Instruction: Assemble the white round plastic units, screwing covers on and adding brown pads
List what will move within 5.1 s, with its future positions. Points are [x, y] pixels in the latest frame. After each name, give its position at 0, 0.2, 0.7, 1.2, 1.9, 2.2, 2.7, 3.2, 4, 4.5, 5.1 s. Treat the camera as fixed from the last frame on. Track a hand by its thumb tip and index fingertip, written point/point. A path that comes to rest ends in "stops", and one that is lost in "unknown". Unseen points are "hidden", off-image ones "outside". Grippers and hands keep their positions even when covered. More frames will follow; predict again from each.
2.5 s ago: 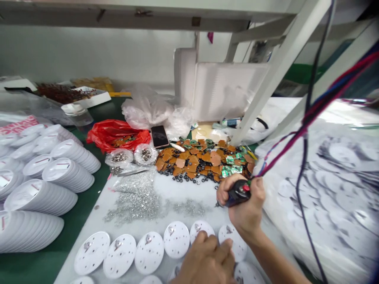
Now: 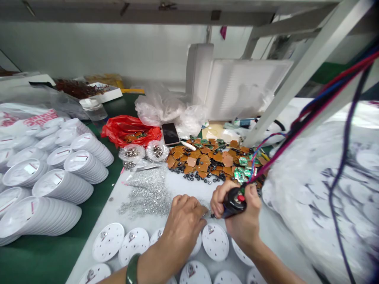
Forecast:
black electric screwdriver: [233, 202] [252, 208] [271, 216] [239, 227] [227, 230] [236, 208] [223, 201] [230, 200] [234, 217] [224, 226] [215, 227]
left hand: [202, 217]/[208, 216] [209, 221]/[214, 218] [216, 229]/[214, 234] unknown
right hand: [252, 182]/[222, 204] [281, 184]/[237, 208] [307, 190]/[257, 220] [260, 203]/[225, 230] [243, 205]/[212, 235] [264, 186]/[223, 213] [245, 178]/[209, 204] [260, 175]/[218, 201] [260, 185]/[219, 223] [240, 197]/[209, 231] [227, 203]/[200, 235]

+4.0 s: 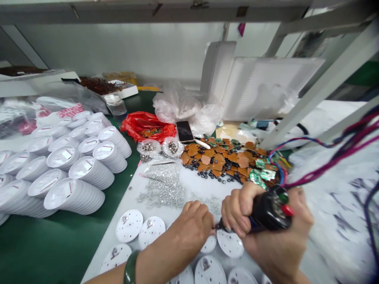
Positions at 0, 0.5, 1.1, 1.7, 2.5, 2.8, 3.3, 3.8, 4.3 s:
black electric screwdriver: [266, 211] [252, 220] [240, 221] [243, 207] [263, 212] [266, 211] [262, 214] [232, 218] [211, 222]
left hand: [215, 228]/[209, 229] [208, 238]/[211, 237] [207, 243]/[210, 240] [205, 241]/[209, 239] [207, 223]/[208, 231] [206, 231]/[205, 233] [205, 235]/[209, 238] [211, 267]/[206, 249] [212, 262]/[208, 249]
right hand: [296, 183]/[250, 216] [270, 194]/[235, 223] [253, 199]/[224, 227] [270, 189]/[229, 211] [302, 183]/[253, 214] [307, 182]/[260, 214] [299, 184]/[256, 220] [255, 190]/[217, 223] [228, 195]/[196, 227]

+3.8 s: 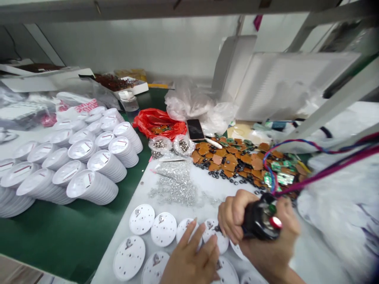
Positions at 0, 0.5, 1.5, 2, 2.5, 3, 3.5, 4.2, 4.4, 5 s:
black electric screwdriver: [259, 221] [233, 223] [252, 212] [287, 225] [250, 218] [231, 218] [219, 228] [213, 198] [207, 196] [221, 201]
left hand: [224, 267]/[218, 249] [225, 263]/[220, 249] [223, 260]/[218, 251] [223, 232]/[222, 233] [204, 230]/[202, 234] [188, 236]/[195, 236] [188, 241]/[192, 238] [187, 241]/[191, 238] [186, 231]/[189, 229] [194, 222]/[190, 223]
right hand: [286, 193]/[242, 225] [252, 197]/[216, 227] [264, 191]/[237, 216] [330, 195]/[270, 230] [291, 185]/[236, 224] [258, 189]/[216, 227] [236, 204]/[202, 236] [235, 175]/[202, 201] [225, 174]/[196, 199] [251, 173]/[210, 206]

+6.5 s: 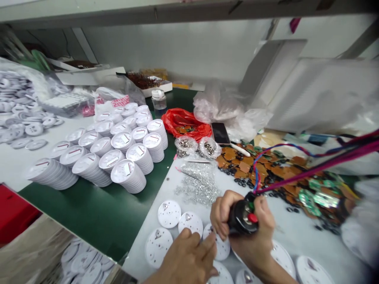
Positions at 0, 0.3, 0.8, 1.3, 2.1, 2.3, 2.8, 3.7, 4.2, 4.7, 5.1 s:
black electric screwdriver: [242, 218] [234, 222] [274, 210] [266, 201] [221, 188] [228, 189] [249, 193] [218, 219] [206, 192] [219, 198] [236, 200]
left hand: [221, 270]/[214, 246] [220, 270]/[215, 247] [216, 253]/[215, 245] [190, 215]/[202, 211] [192, 207]/[199, 208] [194, 209]/[202, 206] [208, 216]/[207, 219] [191, 239]/[198, 236] [190, 236]/[195, 235] [193, 215]/[193, 219] [194, 223]/[193, 232]
right hand: [260, 194]/[225, 222] [246, 198]/[216, 225] [322, 185]/[258, 214] [296, 177]/[252, 206] [238, 170]/[210, 193] [245, 170]/[215, 193] [279, 168]/[238, 197] [229, 197]/[203, 227] [223, 172]/[197, 194] [249, 172]/[207, 204] [267, 169]/[226, 207]

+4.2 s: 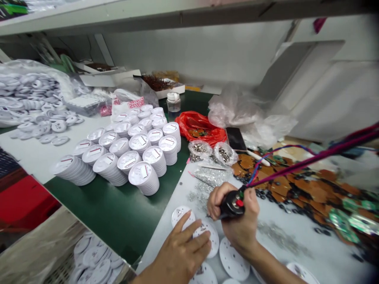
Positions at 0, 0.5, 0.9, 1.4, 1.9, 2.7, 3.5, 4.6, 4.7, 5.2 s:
black electric screwdriver: [232, 205] [255, 218] [278, 223] [230, 221] [213, 224] [215, 197] [241, 199] [202, 201] [201, 200] [227, 199]
left hand: [207, 248]/[211, 247] [209, 226]/[210, 230] [212, 235]/[211, 245] [209, 264]/[207, 246] [211, 262]/[206, 248] [182, 227]/[191, 222] [201, 221]/[199, 224] [179, 231]/[193, 225] stops
right hand: [252, 185]/[221, 207] [294, 193]/[240, 222] [318, 190]/[266, 230] [252, 195]/[215, 227] [216, 202]/[194, 232] [232, 178]/[204, 201] [274, 172]/[230, 203] [211, 180]/[189, 205] [211, 181]/[188, 206] [255, 177]/[212, 207]

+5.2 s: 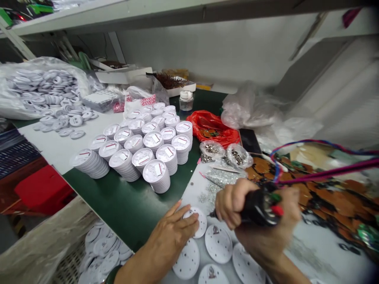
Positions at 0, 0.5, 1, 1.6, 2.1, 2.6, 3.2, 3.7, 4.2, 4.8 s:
black electric screwdriver: [257, 207] [284, 211] [244, 203] [268, 200] [271, 201] [250, 201] [213, 197] [191, 203] [201, 205] [224, 193]
left hand: [190, 232]/[203, 228] [211, 217]/[218, 212] [198, 207]/[212, 206] [210, 205]/[216, 214] [211, 212]/[211, 216] [198, 218]/[198, 225] [187, 230]/[192, 223] [199, 251]/[195, 234] [198, 251]/[196, 234] [191, 227]/[195, 228]
right hand: [292, 186]/[238, 214] [321, 189]/[268, 215] [265, 187]/[229, 207] [301, 181]/[250, 203] [315, 178]/[258, 203] [284, 168]/[237, 206] [234, 170]/[200, 201] [203, 180]/[181, 210] [218, 179]/[187, 211] [239, 174]/[212, 194]

